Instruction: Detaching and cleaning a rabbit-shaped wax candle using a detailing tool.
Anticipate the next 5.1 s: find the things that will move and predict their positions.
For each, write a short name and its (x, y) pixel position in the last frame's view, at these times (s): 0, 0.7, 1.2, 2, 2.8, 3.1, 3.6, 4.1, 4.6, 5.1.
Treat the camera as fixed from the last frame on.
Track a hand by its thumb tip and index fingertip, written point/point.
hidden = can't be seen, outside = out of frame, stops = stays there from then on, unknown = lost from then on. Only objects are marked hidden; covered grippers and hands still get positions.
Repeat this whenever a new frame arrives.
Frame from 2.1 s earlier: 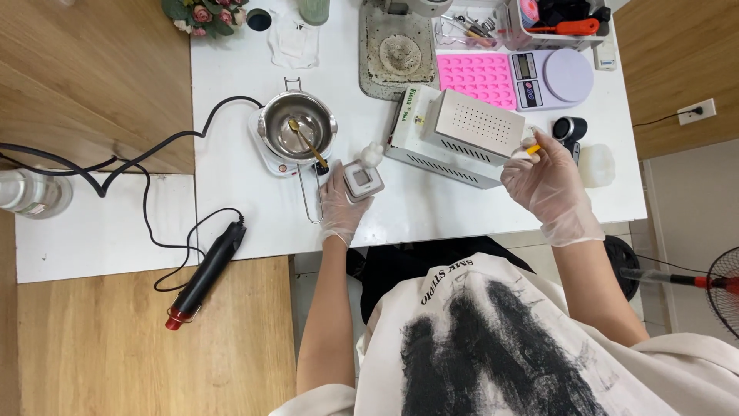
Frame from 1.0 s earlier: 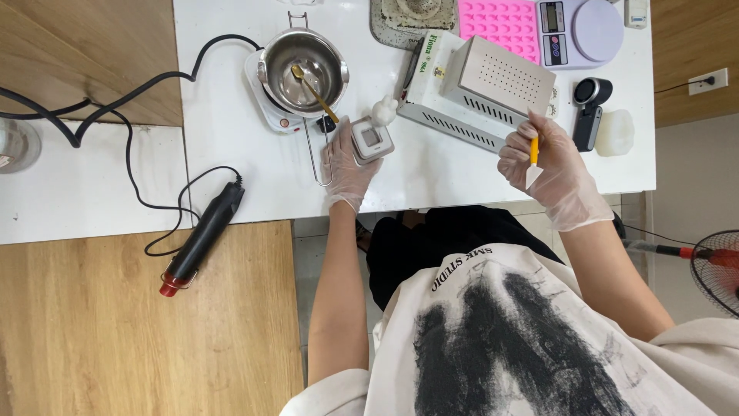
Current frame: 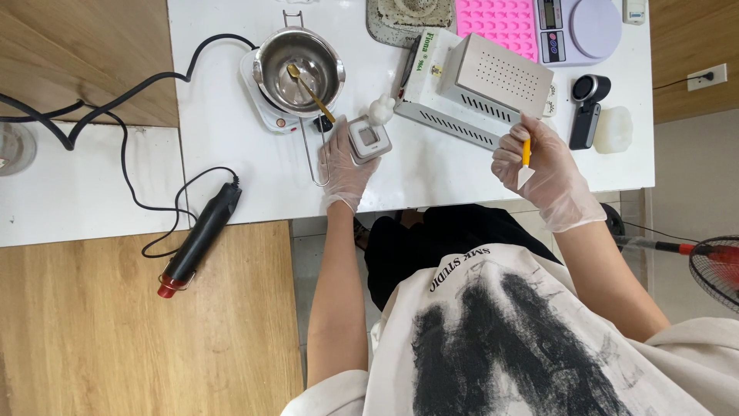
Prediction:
yellow detailing tool with white tips: (527, 153) (507, 153) (403, 85) (407, 90) (408, 91) (407, 90) (407, 92) (427, 86) (516, 91) (562, 85)
left hand: (381, 160)/(342, 117) (380, 159)/(342, 116) (382, 157)/(341, 117) (374, 158)/(342, 119) (374, 155)/(341, 118) (373, 156)/(341, 117) (373, 158)/(340, 118) (373, 163)/(341, 121) (374, 173)/(351, 130) (382, 178)/(362, 132)
right hand: (526, 111)/(530, 140) (520, 109)/(513, 132) (381, 111)/(402, 93) (392, 101)/(397, 100) (392, 102)/(395, 99) (392, 102)/(397, 101) (391, 104)/(395, 105) (409, 97)/(407, 91) (487, 99)/(481, 88) (532, 91)/(524, 77)

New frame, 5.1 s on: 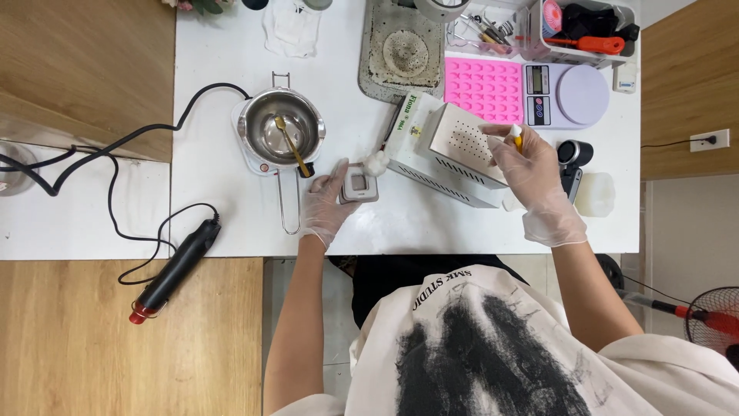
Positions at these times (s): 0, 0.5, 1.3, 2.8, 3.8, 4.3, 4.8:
yellow detailing tool with white tips: (517, 142) (548, 136) (592, 137) (437, 197) (415, 194) (429, 195) (423, 179)
left hand: (360, 207)/(345, 162) (369, 207)/(351, 163) (378, 211)/(333, 183) (377, 202)/(339, 162) (375, 197)/(347, 154) (380, 199)/(350, 152) (383, 187)/(366, 144)
right hand: (491, 145)/(485, 131) (520, 135)/(528, 145) (634, 95)/(604, 131) (439, 197)/(433, 197) (425, 187)/(412, 188) (424, 187)/(414, 188) (417, 171)/(414, 175)

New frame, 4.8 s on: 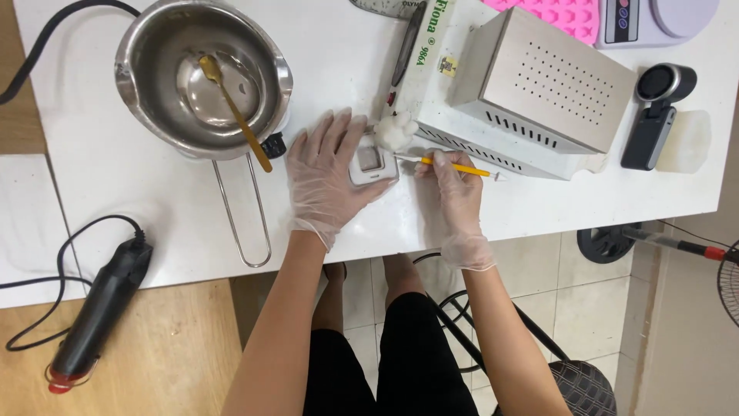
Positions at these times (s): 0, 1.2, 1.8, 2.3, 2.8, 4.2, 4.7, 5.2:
yellow detailing tool with white tips: (450, 166) (422, 185) (410, 187) (398, 185) (397, 184) (394, 185) (398, 188) (393, 183)
left hand: (391, 186)/(360, 119) (380, 182)/(349, 120) (374, 183)/(344, 120) (373, 181)/(339, 121) stops
right hand: (441, 155)/(435, 158) (398, 165)/(403, 175) (391, 165)/(396, 173) (381, 161)/(388, 177) (378, 161)/(386, 173) (375, 161)/(381, 174) (377, 162)/(383, 177) (373, 160)/(379, 171)

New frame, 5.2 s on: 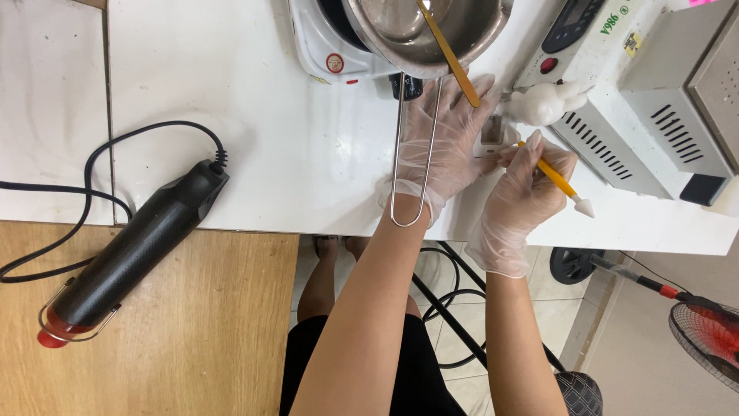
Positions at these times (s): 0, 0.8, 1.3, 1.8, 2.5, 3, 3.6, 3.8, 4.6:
yellow detailing tool with white tips: (550, 172) (546, 179) (552, 179) (551, 182) (547, 181) (546, 187) (545, 181) (545, 179) (540, 182)
right hand: (537, 140)/(530, 155) (531, 147)/(526, 162) (538, 149)/(533, 159) (538, 149)/(532, 159) (530, 151)/(528, 159) (535, 160)/(532, 163) (532, 153)/(529, 157) stops

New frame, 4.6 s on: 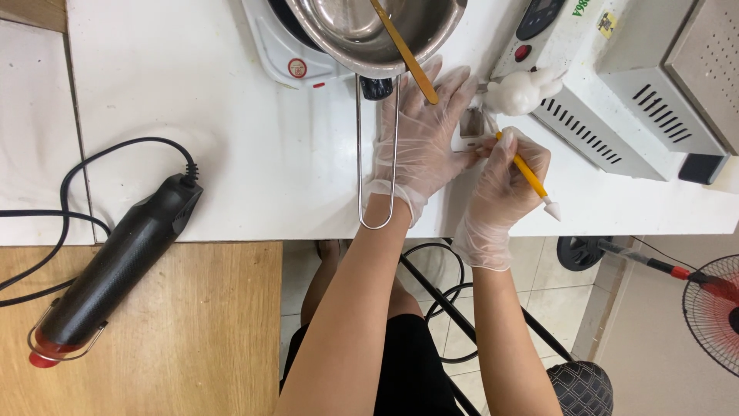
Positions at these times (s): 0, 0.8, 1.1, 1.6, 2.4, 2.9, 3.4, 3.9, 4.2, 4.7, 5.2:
yellow detailing tool with white tips: (523, 168) (523, 171) (517, 170) (514, 165) (515, 171) (510, 164) (516, 161) (516, 157) (508, 151) stops
left hand: (482, 156)/(473, 76) (477, 162)/(473, 77) (477, 152)/(475, 76) (471, 161)/(470, 81) (473, 161)/(470, 78) (467, 163)/(470, 80) (475, 162)/(468, 80) (472, 158)/(475, 80) (476, 154)/(478, 79) (471, 160)/(474, 77) (475, 162)/(472, 80)
right hand: (507, 139)/(506, 144) (509, 142)/(506, 147) (502, 139)/(498, 144) (492, 135)/(489, 145) (498, 142)/(494, 148) (490, 133)/(488, 142) (499, 133)/(496, 142) (501, 135)/(492, 147) (494, 133)/(485, 141) (496, 130)/(480, 145) (499, 131)/(480, 145)

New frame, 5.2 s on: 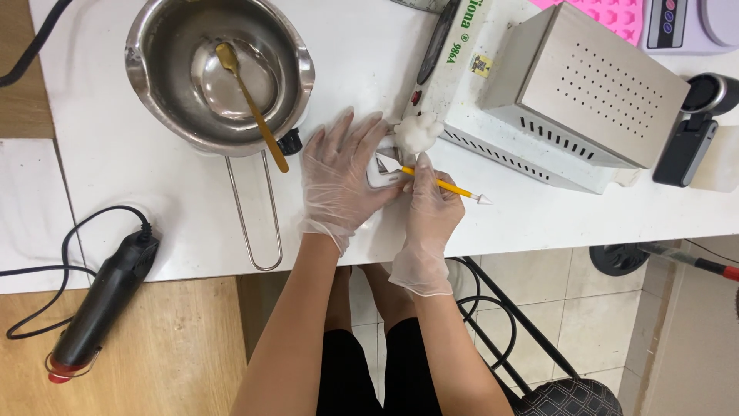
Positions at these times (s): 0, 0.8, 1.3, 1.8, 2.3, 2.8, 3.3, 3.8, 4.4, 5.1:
yellow detailing tool with white tips: (434, 181) (439, 181) (447, 195) (479, 223) (463, 198) (449, 174) (429, 182) (429, 185) (427, 185) (441, 188)
left hand: (407, 191)/(383, 122) (404, 189)/(381, 124) (404, 193)/(382, 125) (391, 201)/(352, 148) (390, 207)/(369, 156) (380, 198)/(367, 151) (384, 197)/(370, 151) (386, 201)/(380, 156) (382, 204)/(382, 161) (384, 216)/(381, 163)
right hand: (424, 161)/(412, 175) (422, 165)/(416, 172) (432, 190)/(431, 182) (471, 218)/(470, 206) (474, 190)/(466, 187) (462, 160)/(448, 178) (449, 172)/(433, 179) (445, 176)/(424, 178) (446, 176)/(426, 176) (464, 182)/(439, 180)

